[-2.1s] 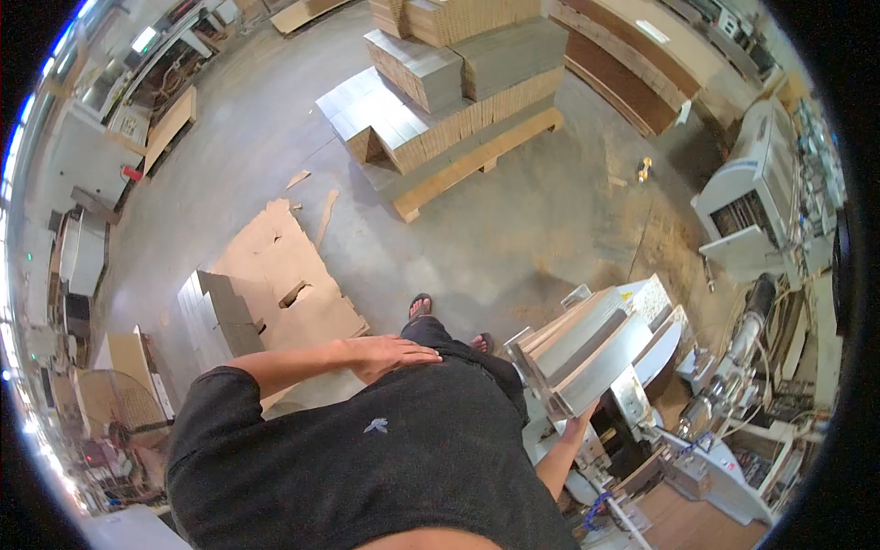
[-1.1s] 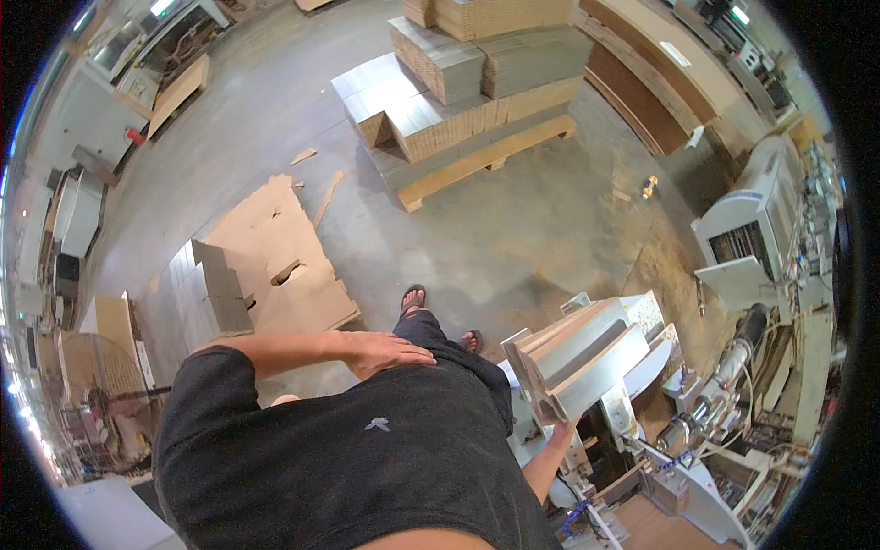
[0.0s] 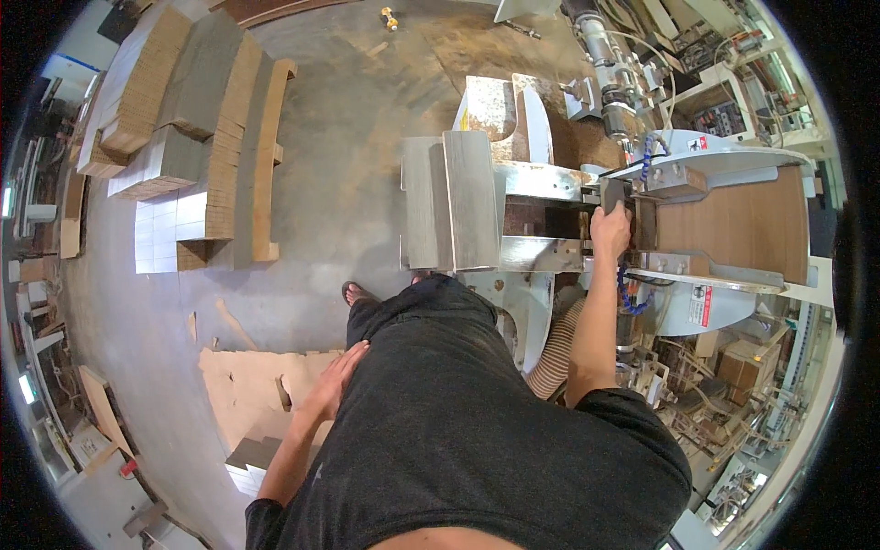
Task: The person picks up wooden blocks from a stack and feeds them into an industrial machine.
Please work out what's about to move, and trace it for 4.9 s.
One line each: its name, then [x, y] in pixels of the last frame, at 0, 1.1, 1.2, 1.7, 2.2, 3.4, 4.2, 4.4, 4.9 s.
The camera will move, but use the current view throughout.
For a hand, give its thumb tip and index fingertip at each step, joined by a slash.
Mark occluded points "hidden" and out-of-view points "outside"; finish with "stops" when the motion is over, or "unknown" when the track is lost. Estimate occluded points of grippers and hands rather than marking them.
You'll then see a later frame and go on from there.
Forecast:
grey laminated wooden board: hidden hidden hidden hidden hidden [615, 221] [522, 207] [503, 204] hidden
left hand: [365, 395]/[363, 346] [302, 352]/[303, 304] [273, 287]/[257, 263] [172, 215]/[189, 218] [160, 206]/[180, 203] [298, 291]/[305, 298] [368, 195]/[381, 197] [400, 152]/[422, 167] [410, 151]/[440, 166]
right hand: [602, 210]/[621, 203] [487, 198]/[483, 201] [468, 192]/[467, 195] [349, 193]/[354, 199] [325, 227]/[327, 231] [591, 254]/[596, 254] [538, 214]/[536, 215] [507, 209]/[506, 208] [498, 196]/[493, 191]

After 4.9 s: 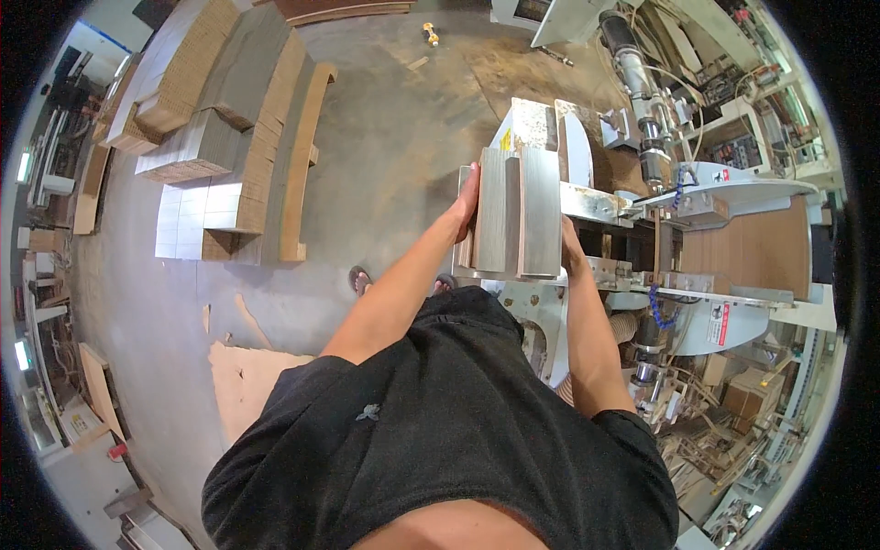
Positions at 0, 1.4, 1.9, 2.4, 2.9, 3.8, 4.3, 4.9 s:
grey laminated wooden board: hidden hidden [642, 242] [624, 241] [551, 218] hidden hidden [543, 230]
left hand: [477, 162]/[498, 181] [442, 221]/[475, 236] [427, 225]/[448, 239] [338, 333]/[345, 341] [367, 356]/[363, 359] [379, 397]/[386, 402] [380, 358]/[377, 356] [373, 335]/[379, 336]
right hand: [546, 214]/[540, 210] [536, 250]/[539, 241] [543, 242]/[553, 234] [628, 245]/[633, 249] [553, 229]/[552, 225] [553, 250]/[545, 256] [546, 259]/[539, 264] [529, 175]/[535, 182]

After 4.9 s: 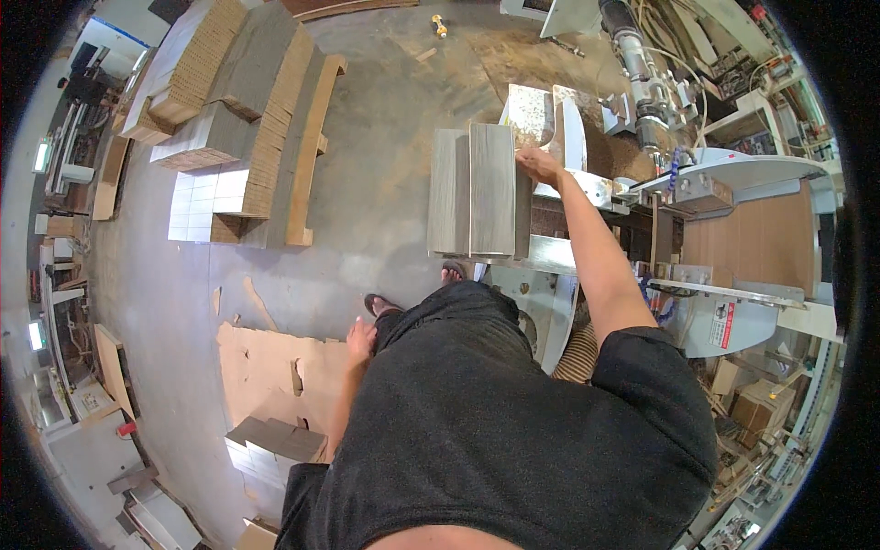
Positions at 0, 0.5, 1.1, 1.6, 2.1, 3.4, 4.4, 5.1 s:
grey laminated wooden board: hidden [622, 230] [605, 234] [519, 212] [522, 213] [522, 213] [522, 213] hidden
grey laminated wooden board: hidden hidden hidden hidden hidden hidden [592, 225] [525, 210]
left hand: [362, 318]/[370, 319] [369, 336]/[374, 352] [367, 306]/[372, 314] [372, 312]/[366, 315] [372, 331]/[368, 323] [402, 385]/[403, 347] [391, 380]/[389, 350] [367, 458]/[365, 393]
right hand: [513, 157]/[521, 164] [513, 167]/[516, 171] [611, 235]/[617, 236] [522, 211]/[525, 206] [539, 227]/[531, 231] [559, 229]/[555, 235] [606, 221]/[611, 220] [535, 213]/[539, 204]

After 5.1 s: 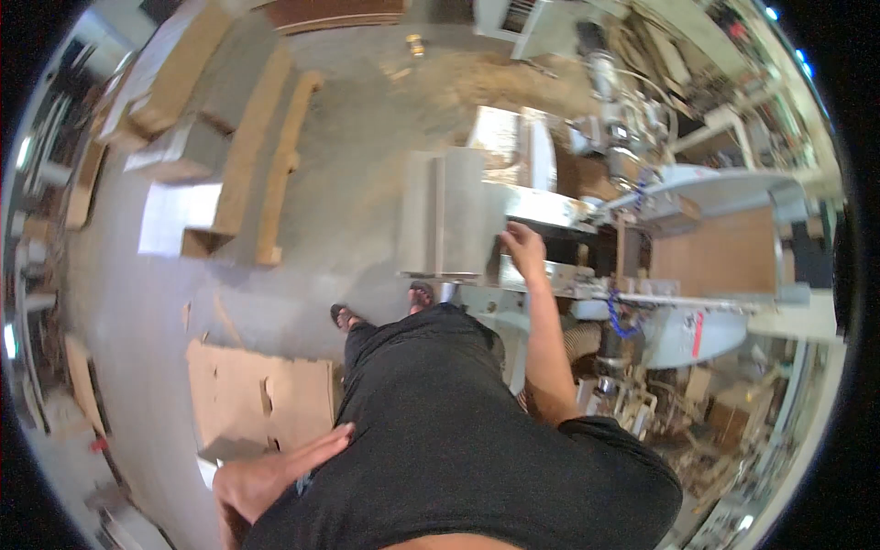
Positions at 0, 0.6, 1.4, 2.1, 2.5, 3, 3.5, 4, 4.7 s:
grey laminated wooden board: hidden hidden hidden [609, 231] [566, 253] [506, 237] hidden hidden hidden
bundle of grey wooden boards: [418, 213] [418, 213] [418, 213] [418, 213] [418, 213] [418, 213] [419, 215] [388, 194] [746, 246]
left hand: [345, 475]/[339, 411] [296, 471]/[326, 438] [339, 351]/[335, 351] [338, 334]/[333, 340] [325, 350]/[325, 337] [329, 254]/[334, 260] [435, 199]/[441, 213] [393, 187]/[404, 195] [763, 225]/[744, 226]
right hand: [502, 234]/[507, 226] [525, 246]/[536, 236] [544, 246]/[557, 234] [598, 241]/[609, 241] [575, 254]/[578, 252] [513, 254]/[519, 247] [435, 276]/[430, 273] [408, 297]/[414, 290] [487, 346]/[488, 339]

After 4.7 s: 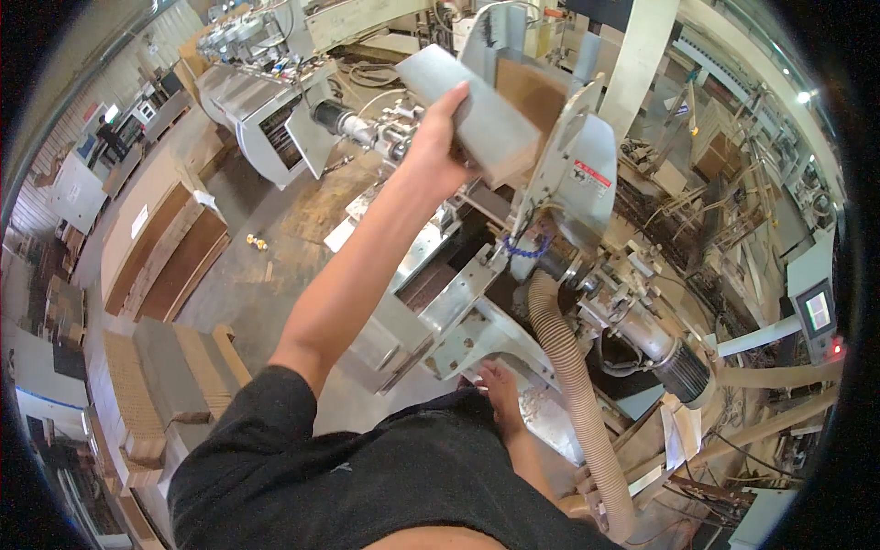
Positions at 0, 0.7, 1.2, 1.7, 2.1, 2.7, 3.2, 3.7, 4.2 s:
bundle of grey wooden boards: [470, 115] [543, 49] [544, 54] hidden hidden hidden hidden hidden hidden
grey laminated wooden board: hidden hidden hidden [446, 228] [424, 266] [387, 305] stops
left hand: [467, 85]/[475, 99] [541, 18]/[532, 39] [398, 29]/[403, 30] [341, 468]/[345, 462] [403, 476]/[401, 478] [340, 417]/[346, 420] [343, 426]/[346, 432] [368, 426]/[372, 432] [387, 459]/[393, 458]
right hand: [482, 369]/[482, 365] [513, 366]/[510, 362] [488, 305]/[493, 288] [457, 237]/[462, 228] [435, 261]/[434, 259] [441, 305]/[445, 297] [474, 364]/[483, 353] [467, 318]/[474, 306] [457, 244]/[469, 220]

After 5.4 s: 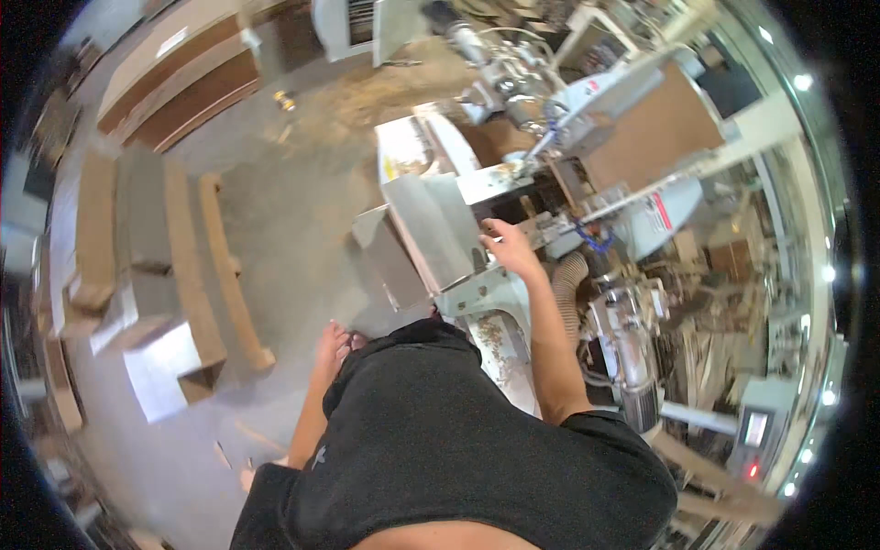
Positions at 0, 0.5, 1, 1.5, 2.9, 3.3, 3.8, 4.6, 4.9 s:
bundle of grey wooden boards: [389, 257] [401, 257] [400, 257] [348, 231] [711, 110] [714, 117] hidden hidden hidden
grey laminated wooden board: hidden hidden hidden hidden hidden hidden [516, 203] [488, 209] [462, 218]
left hand: [338, 319]/[344, 322] [395, 241]/[401, 247] [397, 243]/[401, 249] [314, 207]/[332, 206] [740, 67]/[736, 82] [710, 65]/[696, 81] [323, 140]/[339, 133] [336, 384]/[333, 382] [339, 259]/[343, 252]
right hand: [487, 239]/[490, 224] [472, 247]/[481, 232] [500, 307]/[505, 300] [500, 317]/[506, 311] [501, 320]/[502, 317] [507, 313]/[509, 309] [520, 225]/[532, 210] [494, 207]/[488, 205] [483, 199]/[469, 204]

